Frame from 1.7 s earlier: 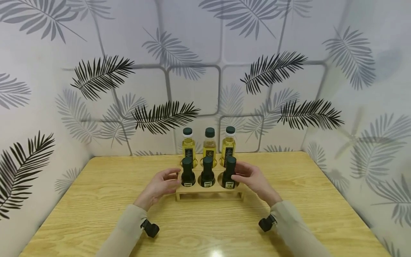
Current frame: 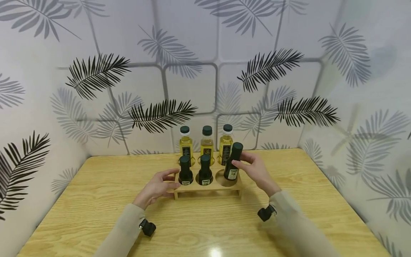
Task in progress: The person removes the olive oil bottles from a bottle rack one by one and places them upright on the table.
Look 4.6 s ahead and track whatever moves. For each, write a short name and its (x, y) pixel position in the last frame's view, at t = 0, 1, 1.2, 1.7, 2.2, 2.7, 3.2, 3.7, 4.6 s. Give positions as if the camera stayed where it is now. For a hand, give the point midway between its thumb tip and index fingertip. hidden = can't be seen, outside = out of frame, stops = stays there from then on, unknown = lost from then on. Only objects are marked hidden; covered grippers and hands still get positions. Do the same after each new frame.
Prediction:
dark green olive oil bottle: (233, 162) (250, 151) (253, 150) (254, 151) (252, 151) stops
right hand: (231, 155) (246, 144) (249, 144) (250, 144) (249, 144) (247, 144) (248, 145) (249, 146) (240, 156)

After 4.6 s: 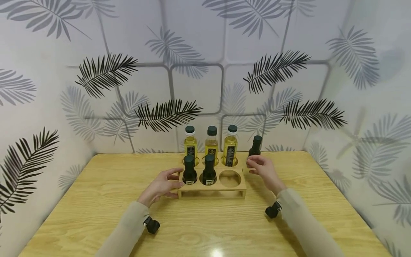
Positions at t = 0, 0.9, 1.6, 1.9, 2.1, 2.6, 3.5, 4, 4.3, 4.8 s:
dark green olive oil bottle: (209, 171) (209, 171) (209, 171) (209, 171) (209, 171) (209, 171) (216, 161) (228, 159) (235, 159) (245, 159)
right hand: (244, 157) (222, 164) (212, 164) (208, 164) (207, 166) (207, 164) (214, 154) (225, 152) (231, 152) (241, 152)

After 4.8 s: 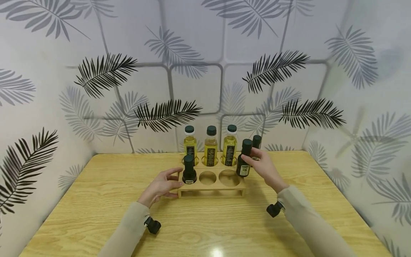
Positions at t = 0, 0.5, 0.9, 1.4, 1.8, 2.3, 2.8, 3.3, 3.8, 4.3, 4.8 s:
dark green olive oil bottle: (244, 158) (254, 156) (260, 159) (264, 161) (267, 158) (269, 154) stops
right hand: (240, 151) (249, 150) (255, 149) (259, 151) (262, 149) (264, 146) (264, 146) (265, 145) (265, 144) (268, 148) (249, 155)

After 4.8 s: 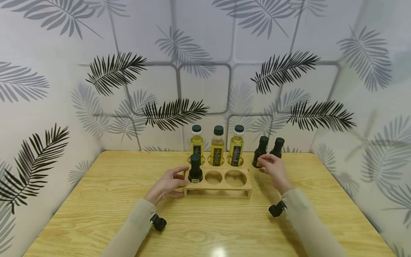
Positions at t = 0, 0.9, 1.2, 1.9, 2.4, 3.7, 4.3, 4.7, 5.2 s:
dark green olive oil bottle: (195, 170) (195, 170) (195, 170) (195, 170) (195, 169) (202, 163) (215, 161) (224, 162) (231, 161)
right hand: (256, 155) (224, 162) (214, 164) (200, 165) (194, 166) (200, 157) (216, 153) (223, 154) (231, 153)

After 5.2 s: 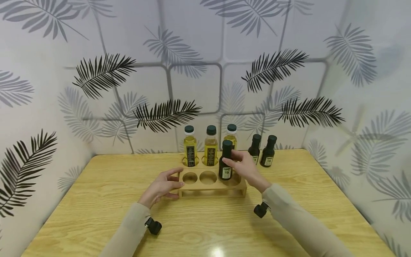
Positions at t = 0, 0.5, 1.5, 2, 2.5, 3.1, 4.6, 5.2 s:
dark green olive oil bottle: (225, 161) (234, 160) (250, 158) (258, 158) (267, 158) (277, 159) (283, 154) (286, 153)
right hand: (225, 152) (230, 152) (247, 150) (256, 150) (263, 150) (271, 151) (280, 145) (281, 144)

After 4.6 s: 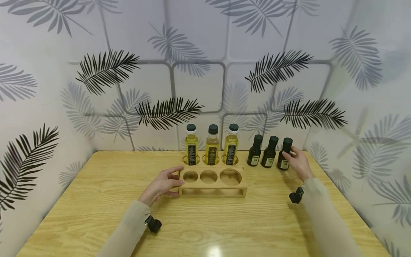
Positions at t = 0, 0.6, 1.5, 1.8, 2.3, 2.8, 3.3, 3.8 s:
right hand: (281, 146) (283, 145) (287, 145) (279, 148) (252, 149) (241, 149) (236, 148) (234, 144)

